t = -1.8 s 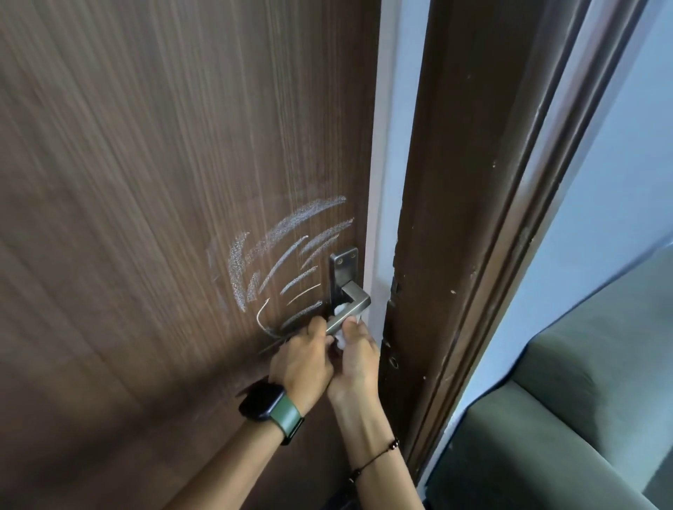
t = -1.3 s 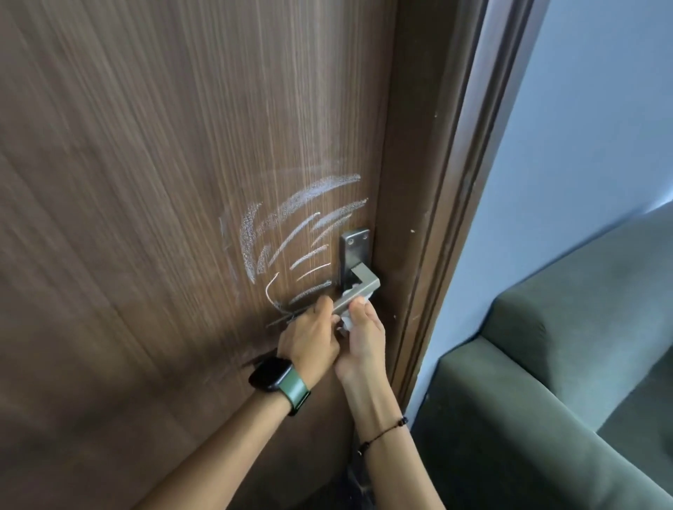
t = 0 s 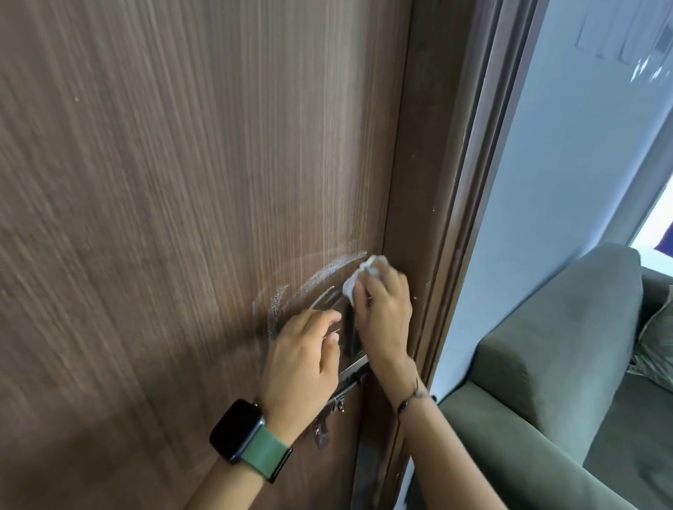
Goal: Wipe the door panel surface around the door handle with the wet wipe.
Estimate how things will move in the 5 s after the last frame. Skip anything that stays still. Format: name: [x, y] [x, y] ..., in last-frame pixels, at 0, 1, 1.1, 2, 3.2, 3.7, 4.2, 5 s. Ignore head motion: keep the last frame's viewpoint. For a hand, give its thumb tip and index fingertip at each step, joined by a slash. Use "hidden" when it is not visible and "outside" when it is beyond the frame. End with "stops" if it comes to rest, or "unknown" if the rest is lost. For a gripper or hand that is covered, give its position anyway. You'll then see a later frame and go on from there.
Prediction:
white wet wipe: [363, 276] [353, 267] [339, 304] [359, 259] [276, 298] [275, 344] [300, 371] [261, 407]
left hand: [333, 331]/[344, 311] [323, 379]/[332, 361] [327, 380]/[335, 363] [326, 377]/[335, 364] [312, 414]/[325, 411] [309, 421]/[318, 422] [279, 391]/[284, 376] [245, 429]/[249, 411]
right hand: [361, 277]/[360, 277] [364, 258]/[357, 264] [342, 294]/[342, 303] [378, 256]/[364, 249] [288, 289]/[275, 290] [287, 328]/[277, 334] [308, 376]/[303, 369] [271, 404]/[266, 401]

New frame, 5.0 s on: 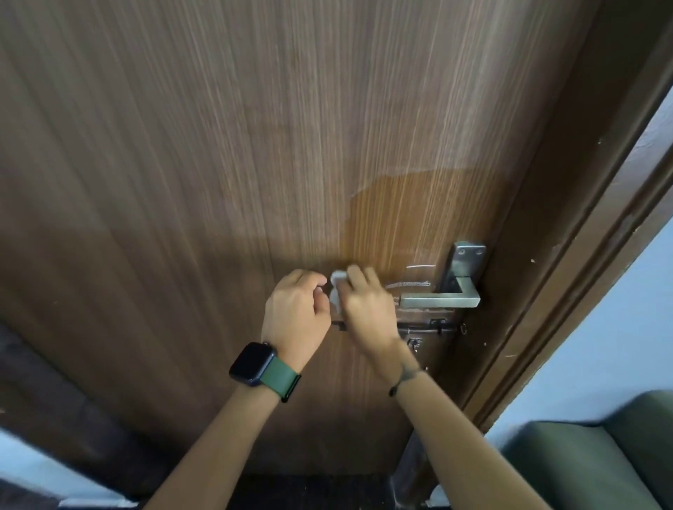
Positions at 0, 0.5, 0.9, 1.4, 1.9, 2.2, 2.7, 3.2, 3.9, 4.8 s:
white wet wipe: [338, 289] [358, 282] [391, 284] [384, 294] [412, 291] [394, 320] [363, 304] [444, 316] [443, 318] [425, 313]
left hand: [314, 288]/[323, 279] [308, 292]/[319, 283] [305, 304]/[316, 300] [326, 304]/[336, 299] [341, 299]/[351, 294] [336, 301]/[345, 296] [342, 309]/[350, 308] [336, 324]/[344, 318] [350, 331]/[358, 328] [329, 330]/[338, 325]
right hand: [345, 291]/[343, 288] [359, 287]/[364, 275] [361, 299]/[391, 276] [345, 309]/[380, 292] [375, 304]/[410, 287] [381, 317]/[409, 311] [337, 338]/[348, 311] [395, 320]/[422, 313] [429, 326]/[453, 308] [414, 323]/[417, 307]

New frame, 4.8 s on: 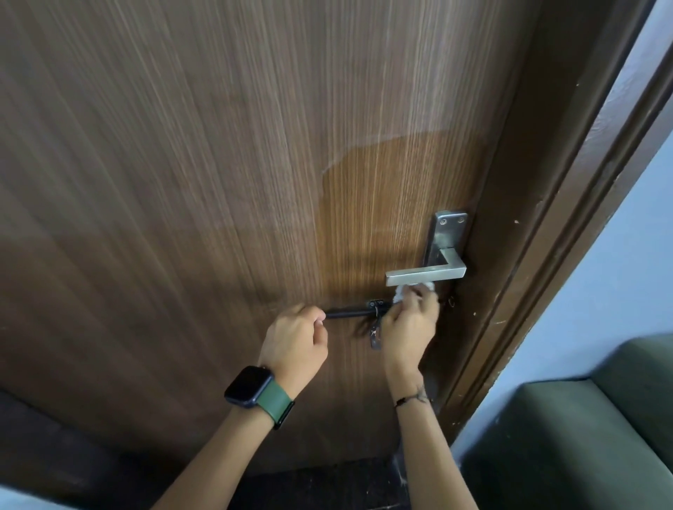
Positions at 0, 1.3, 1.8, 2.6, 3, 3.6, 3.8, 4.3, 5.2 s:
white wet wipe: [412, 290] [424, 197] [404, 187] [403, 223] [358, 243] [363, 291] [428, 298] [376, 297] [345, 200]
left hand: [315, 319]/[323, 313] [319, 296]/[329, 291] [335, 300]/[345, 293] [347, 298]/[357, 292] [326, 311]/[334, 297] [322, 309]/[336, 299] [311, 307]/[324, 298] [339, 306]/[349, 299] [300, 315]/[312, 293]
right hand: [402, 302]/[404, 285] [409, 228]/[408, 203] [391, 218]/[393, 182] [404, 234]/[401, 219] [353, 274]/[348, 247] [365, 316]/[360, 294] [435, 307]/[432, 293] [386, 308]/[381, 285] [355, 236]/[341, 211]

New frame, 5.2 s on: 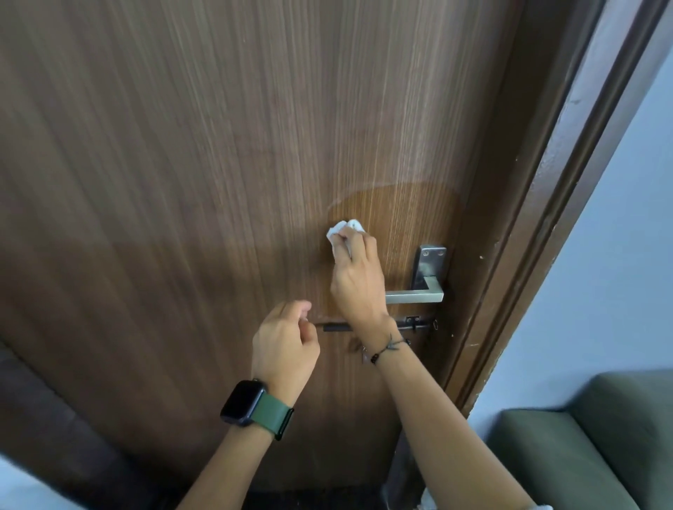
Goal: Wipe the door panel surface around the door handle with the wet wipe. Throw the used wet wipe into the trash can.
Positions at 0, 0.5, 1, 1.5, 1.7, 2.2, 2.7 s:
white wet wipe: [345, 230] [188, 297] outside outside outside outside outside
left hand: [301, 320]/[311, 303] [151, 326]/[170, 300] outside unknown
right hand: [350, 260]/[341, 239] [211, 286]/[181, 281] outside outside outside outside outside

